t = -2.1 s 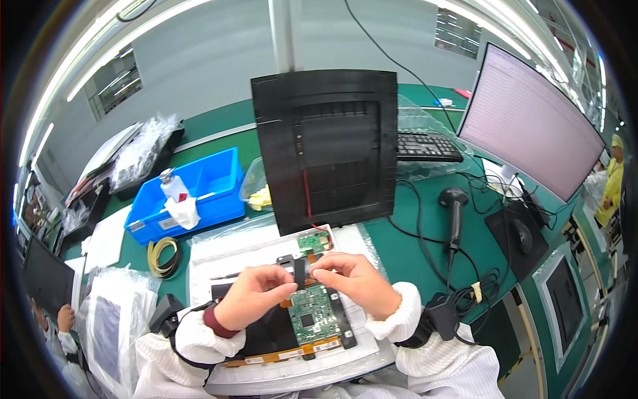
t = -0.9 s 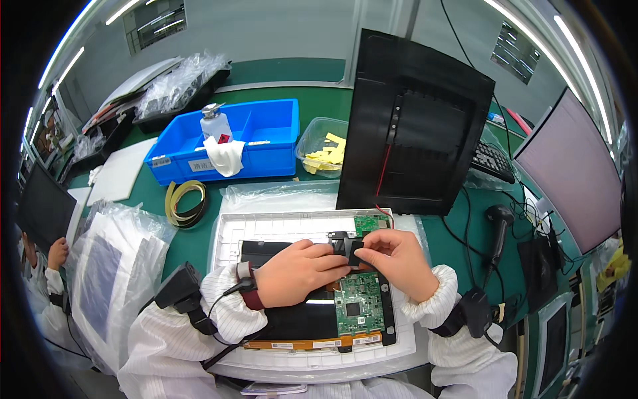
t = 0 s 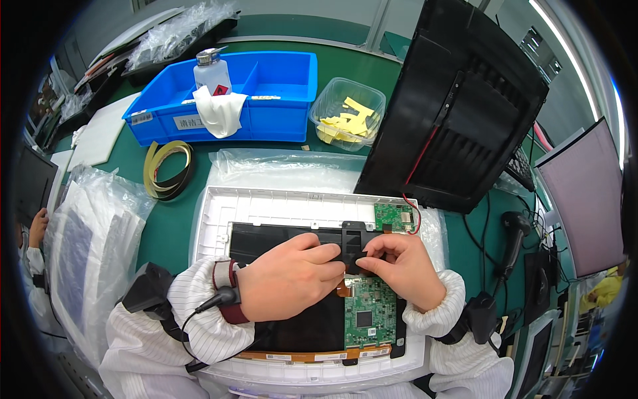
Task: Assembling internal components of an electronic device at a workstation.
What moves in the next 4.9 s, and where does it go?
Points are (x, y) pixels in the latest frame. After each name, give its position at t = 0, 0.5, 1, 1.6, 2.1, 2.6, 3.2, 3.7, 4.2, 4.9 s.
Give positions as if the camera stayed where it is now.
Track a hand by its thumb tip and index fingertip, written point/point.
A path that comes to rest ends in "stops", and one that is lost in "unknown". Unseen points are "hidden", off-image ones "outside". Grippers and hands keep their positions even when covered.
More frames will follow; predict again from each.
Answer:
right hand: (359, 264)/(364, 259) (357, 265)/(362, 261) (358, 266)/(360, 262) (358, 268)/(361, 263) (358, 268)/(362, 264) (358, 270)/(362, 266) (358, 269)/(361, 264) (360, 267)/(362, 260) (409, 242)/(393, 244) (381, 280)/(366, 274)

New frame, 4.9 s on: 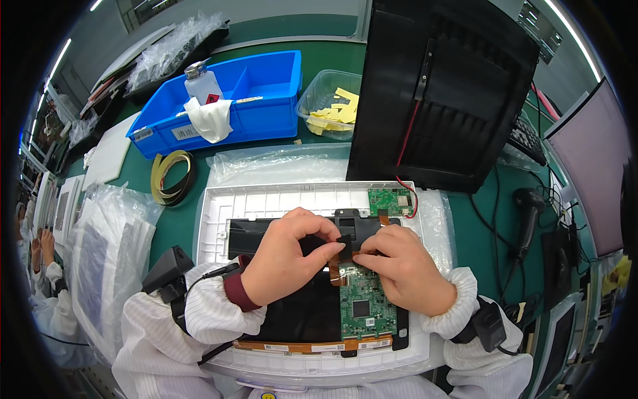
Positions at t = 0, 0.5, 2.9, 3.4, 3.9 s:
left hand: (337, 251)/(333, 241) (338, 255)/(337, 246) (336, 258)/(334, 250) stops

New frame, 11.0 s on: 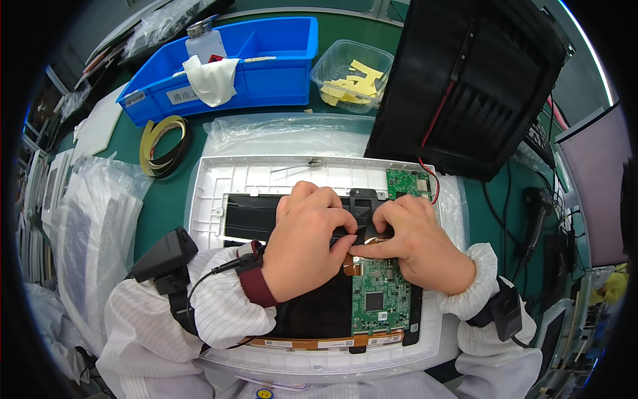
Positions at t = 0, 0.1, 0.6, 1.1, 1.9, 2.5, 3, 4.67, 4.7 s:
left hand: (344, 239)/(348, 232) (342, 240)/(346, 234) (345, 240)/(347, 234) (347, 238)/(347, 235) (343, 236)/(345, 234) (346, 237)/(346, 230) (342, 230)/(347, 201) (313, 217)/(353, 248) (313, 216)/(354, 248)
right hand: (395, 249)/(363, 251) (392, 250)/(362, 250) (363, 238)/(362, 230) (372, 238)/(367, 233) (397, 220)/(401, 218) (385, 254)/(387, 259) (382, 254)/(383, 255) (404, 235)/(410, 230) (404, 234)/(410, 229)

